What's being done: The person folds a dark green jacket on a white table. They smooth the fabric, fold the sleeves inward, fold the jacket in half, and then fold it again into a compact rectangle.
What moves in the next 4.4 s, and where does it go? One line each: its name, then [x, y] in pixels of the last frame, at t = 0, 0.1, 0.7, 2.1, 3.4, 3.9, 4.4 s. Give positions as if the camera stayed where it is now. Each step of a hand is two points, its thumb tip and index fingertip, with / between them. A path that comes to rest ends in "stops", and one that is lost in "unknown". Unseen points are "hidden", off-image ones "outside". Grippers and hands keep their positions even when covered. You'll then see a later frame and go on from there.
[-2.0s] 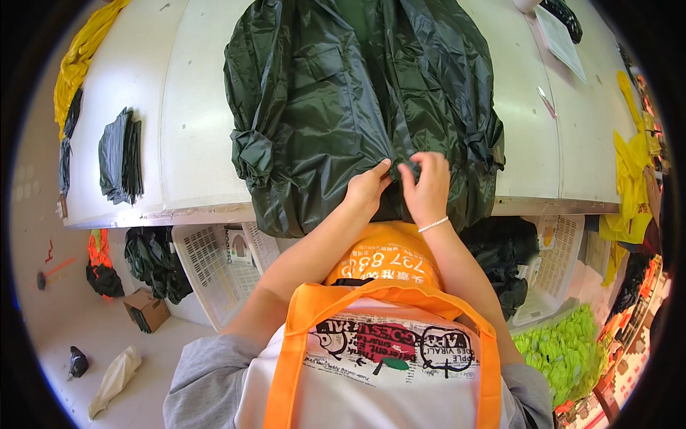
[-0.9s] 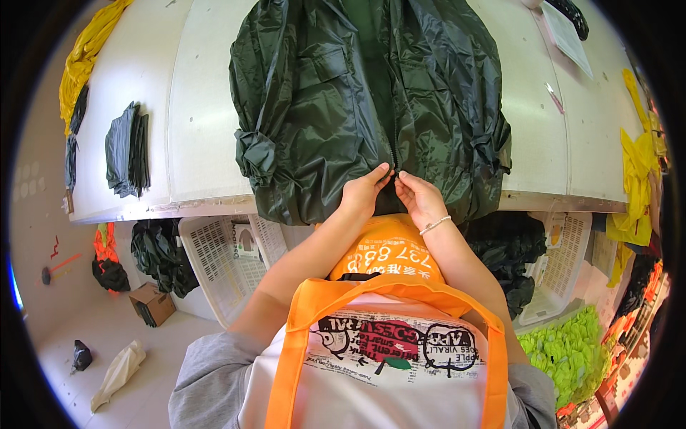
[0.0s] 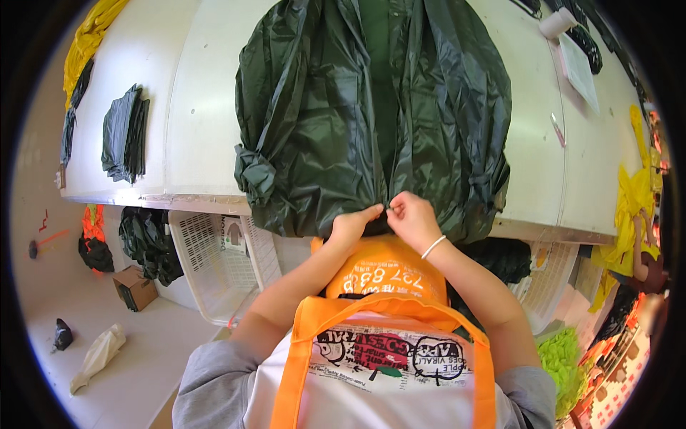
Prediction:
dark green jacket: [373, 113] [374, 106] [371, 129] [365, 94] [363, 77] [371, 74] [356, 60]
left hand: [379, 208]/[377, 212] [379, 217]/[377, 221] [382, 234]/[378, 226] [366, 98]/[365, 76] [372, 63]/[376, 58] [369, 76]/[369, 70] [313, 103]/[294, 69]
right hand: [391, 209]/[395, 207] [391, 214]/[393, 211] [394, 237]/[395, 223] [379, 93]/[379, 91] [390, 74]/[393, 73] [388, 83]/[393, 80] [373, 25]/[372, 23]

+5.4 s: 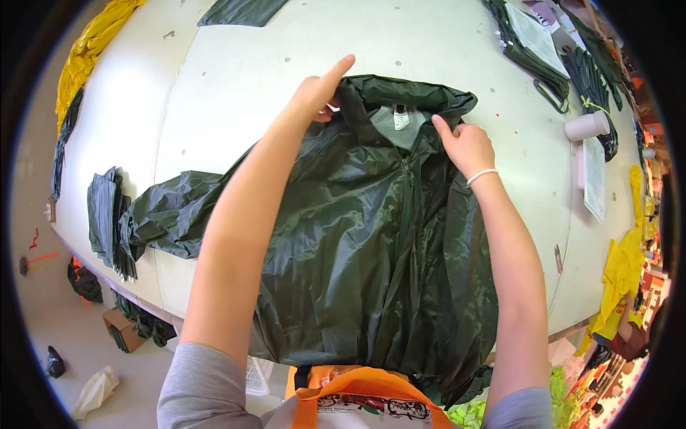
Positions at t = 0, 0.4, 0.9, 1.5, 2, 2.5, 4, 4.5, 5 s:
dark green jacket: [375, 231] [384, 219] [385, 220] [392, 220] [389, 220] [387, 219] [391, 232] [388, 232] [390, 253]
left hand: [350, 70]/[336, 103] [392, 59]/[383, 50] [413, 156]/[410, 148] [402, 105]/[405, 98] [399, 142]/[381, 135] [404, 132]/[395, 144] [402, 213]/[393, 227] [397, 211]/[393, 219] [298, 277]/[289, 252]
right hand: [428, 124]/[449, 146] [457, 108]/[462, 115] [420, 170]/[427, 163] [430, 135]/[432, 135] [419, 134]/[425, 129] [407, 137]/[413, 136] [405, 224]/[406, 220] [393, 225]/[400, 222] [476, 307]/[503, 289]

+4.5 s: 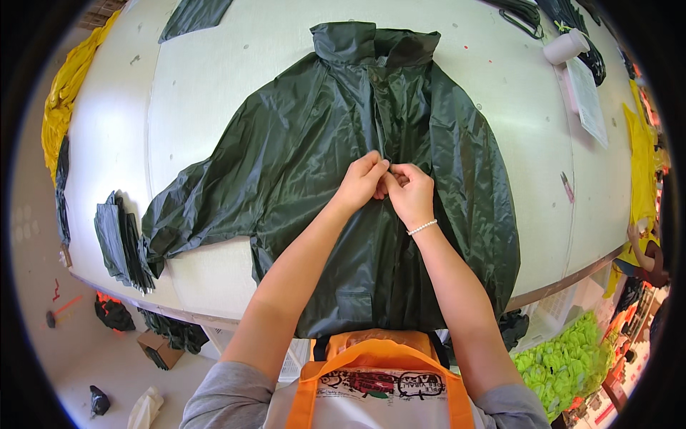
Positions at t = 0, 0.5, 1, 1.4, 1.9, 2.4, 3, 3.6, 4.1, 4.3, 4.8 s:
dark green jacket: [381, 182] [386, 203] [395, 219] [395, 221] [391, 229] [395, 219] [385, 225] [397, 211] [400, 207] [402, 208] [397, 215]
left hand: [385, 160]/[383, 169] [301, 246]/[286, 222] [275, 279]/[249, 271] [262, 281]/[257, 286] [358, 256]/[349, 251] [403, 240]/[396, 255] [389, 263]/[381, 256] [314, 250]/[289, 231] [414, 249]/[400, 255] [409, 249]/[402, 260] [408, 249]/[401, 262]
right hand: [384, 174]/[391, 171] [489, 247]/[515, 225] [523, 243]/[535, 231] [535, 247]/[531, 254] [403, 261]/[419, 244] [411, 254]/[413, 249] [407, 251]/[412, 248] [477, 229]/[494, 207] [421, 266]/[422, 261] [416, 265]/[416, 259] [405, 268]/[413, 261]

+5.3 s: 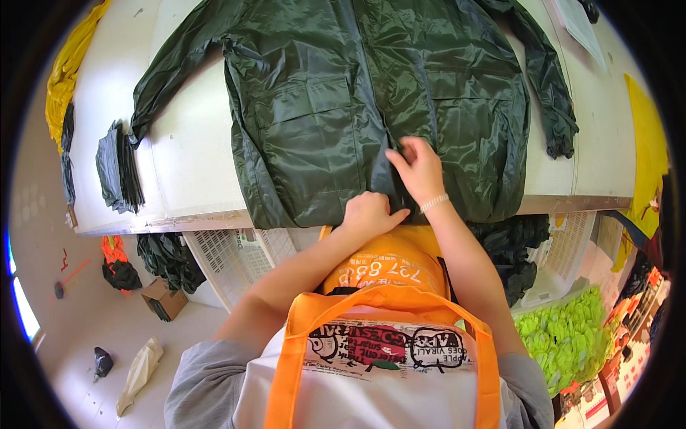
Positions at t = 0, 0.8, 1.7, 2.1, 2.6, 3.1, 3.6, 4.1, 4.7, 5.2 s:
dark green jacket: [375, 86] [379, 91] [354, 76] [342, 69] [340, 61] [343, 60] [349, 69] stops
small thread snips: hidden hidden [556, 68] [524, 59] [455, 49] [335, 59] [337, 60] [341, 99] [340, 91] [332, 84]
right hand: [394, 156]/[407, 151] [397, 221]/[404, 221] [552, 71]/[552, 66] [446, 69]/[445, 60] [356, 104]/[359, 100] [342, 68]/[354, 72] [333, 68]/[343, 75] [355, 120]/[362, 109] [354, 107]/[363, 104] [350, 95]/[357, 105]

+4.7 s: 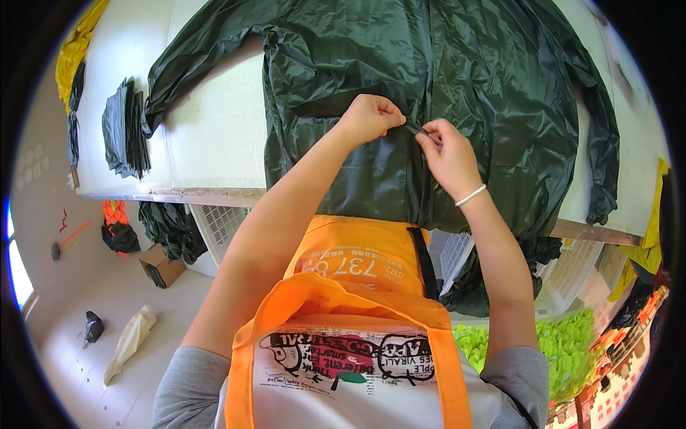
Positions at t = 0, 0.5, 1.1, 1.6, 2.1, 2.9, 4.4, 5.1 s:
dark green jacket: [421, 97] [423, 92] [426, 90] [421, 94] [419, 93] [404, 70] [216, 114] [228, 125]
small thread snips: [422, 132] [416, 120] [419, 111] [426, 125] [420, 123] [421, 110] [202, 154] [214, 206]
left hand: [403, 120]/[398, 121] [403, 121]/[398, 122] [360, 172]/[355, 149] [406, 101]/[397, 96] [407, 104]/[394, 98] [371, 186]/[373, 149] [198, 239]/[211, 226] [200, 173]/[216, 175]
right hand: [420, 136]/[428, 133] [418, 121]/[422, 131] [423, 111]/[426, 123] [426, 132]/[433, 120] [422, 129]/[427, 119] [410, 115]/[410, 98] [194, 169]/[194, 153] [223, 194]/[194, 186]

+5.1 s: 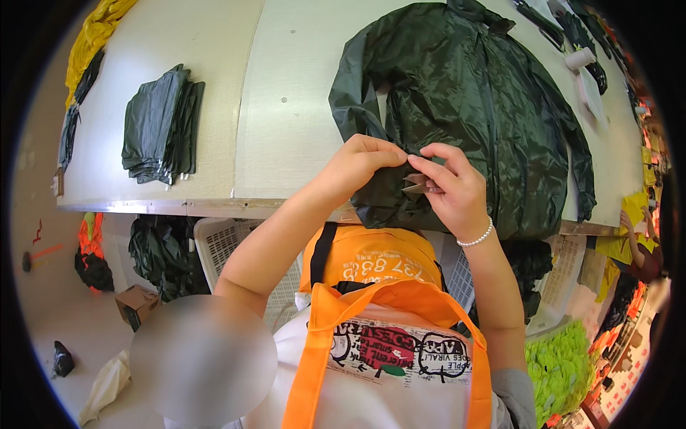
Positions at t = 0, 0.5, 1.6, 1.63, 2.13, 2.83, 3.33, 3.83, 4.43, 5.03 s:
dark green jacket: [472, 123] [469, 113] [465, 111] [466, 111] [468, 109] [468, 109] [467, 113] [472, 110] stops
small thread snips: [419, 184] [421, 151] [419, 148] [419, 148] [415, 146] [415, 129] [408, 125] [427, 140] [441, 109] [422, 133]
left hand: [400, 155]/[407, 163] [398, 163]/[399, 159] [385, 129]/[385, 129] [386, 129]/[385, 129] [389, 129]/[389, 132] [369, 128]/[369, 130] [344, 172]/[343, 139] [384, 141]/[388, 118] [392, 141]/[389, 137] [381, 121]/[392, 133]
right hand: [423, 177]/[416, 159] [403, 146]/[409, 143] [412, 153]/[417, 143] [410, 153]/[416, 143] [408, 151]/[415, 145] [400, 139]/[393, 130] [391, 135]/[383, 140] [405, 140]/[414, 138] [414, 111]/[411, 114] [419, 145]/[425, 124]

